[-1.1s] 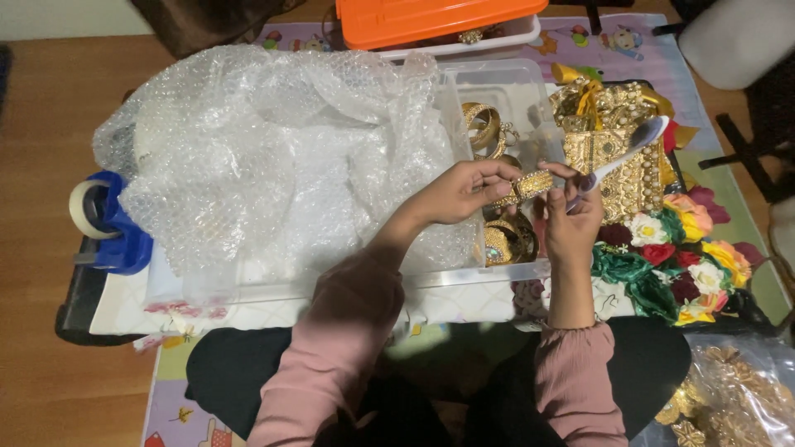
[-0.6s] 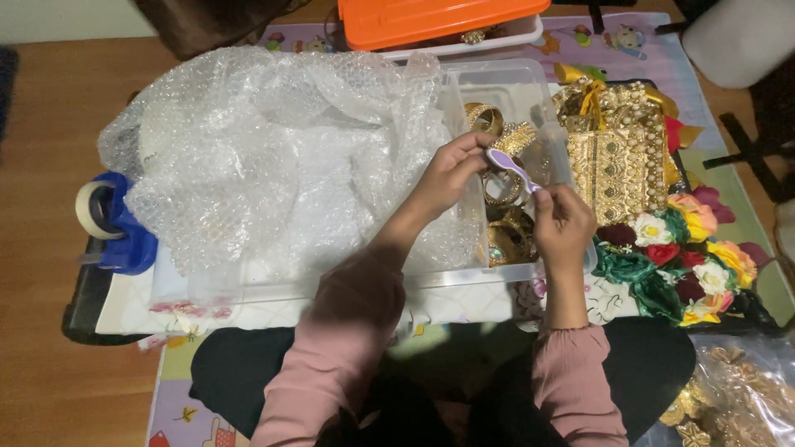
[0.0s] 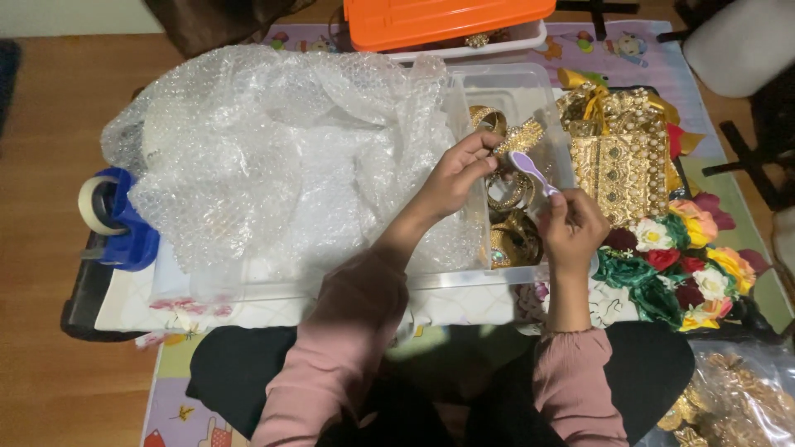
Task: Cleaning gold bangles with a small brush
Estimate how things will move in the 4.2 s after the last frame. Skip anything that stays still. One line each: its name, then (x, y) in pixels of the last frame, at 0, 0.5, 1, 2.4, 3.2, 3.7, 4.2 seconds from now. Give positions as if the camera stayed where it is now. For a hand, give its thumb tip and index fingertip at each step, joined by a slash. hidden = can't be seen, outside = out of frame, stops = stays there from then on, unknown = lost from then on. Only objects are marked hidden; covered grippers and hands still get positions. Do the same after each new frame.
textured gold bangle: (518, 140) (514, 141) (511, 140) (504, 148) (499, 141) (500, 134) (489, 131)
small purple and white brush: (540, 180) (558, 175) (567, 164) (564, 170) (547, 179) (516, 180) (519, 165)
left hand: (496, 164)/(510, 150) (494, 156)/(508, 147) (498, 157)/(505, 153) (481, 161)/(487, 148) (474, 129)/(485, 147) (479, 134)/(483, 152) (474, 130)/(477, 136)
right hand: (549, 186)/(547, 203) (563, 185)/(553, 199) (574, 183)/(560, 195) (573, 186)/(555, 208) (554, 190)/(552, 198) (531, 191)/(532, 181) (532, 188)/(531, 177)

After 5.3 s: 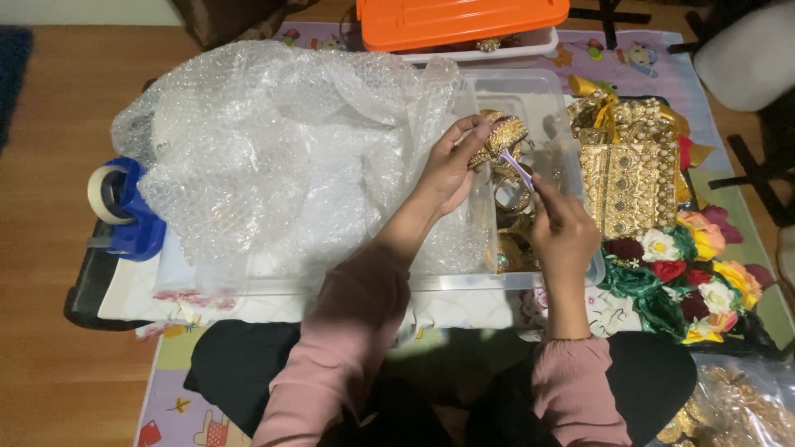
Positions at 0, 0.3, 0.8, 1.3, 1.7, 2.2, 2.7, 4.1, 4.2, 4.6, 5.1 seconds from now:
textured gold bangle: (498, 140) (492, 138) (521, 149) (497, 140) (499, 153) (492, 153) (486, 152) (489, 163) (492, 171) (492, 168) (492, 164)
small purple and white brush: (523, 175) (515, 171) (529, 171) (514, 189) (530, 180) (506, 192) (518, 178) (523, 177) (532, 175) (531, 190) (517, 198)
left hand: (486, 125)/(486, 120) (476, 120)/(478, 121) (502, 157)/(497, 115) (492, 139)/(483, 108) (504, 149)/(506, 128) (494, 138)/(491, 135) (489, 124)/(494, 136) (491, 129)/(501, 154) (501, 136)/(501, 158) (502, 136)/(497, 160) (492, 132)/(496, 150)
right hand: (539, 196)/(537, 181) (538, 197)/(534, 185) (543, 195)/(544, 180) (530, 204)/(524, 192) (543, 195)/(539, 183) (521, 210)/(516, 200) (541, 199)/(543, 186) (552, 189)/(547, 184) (560, 186)/(554, 182) (566, 198)/(544, 194) (549, 200)/(540, 200)

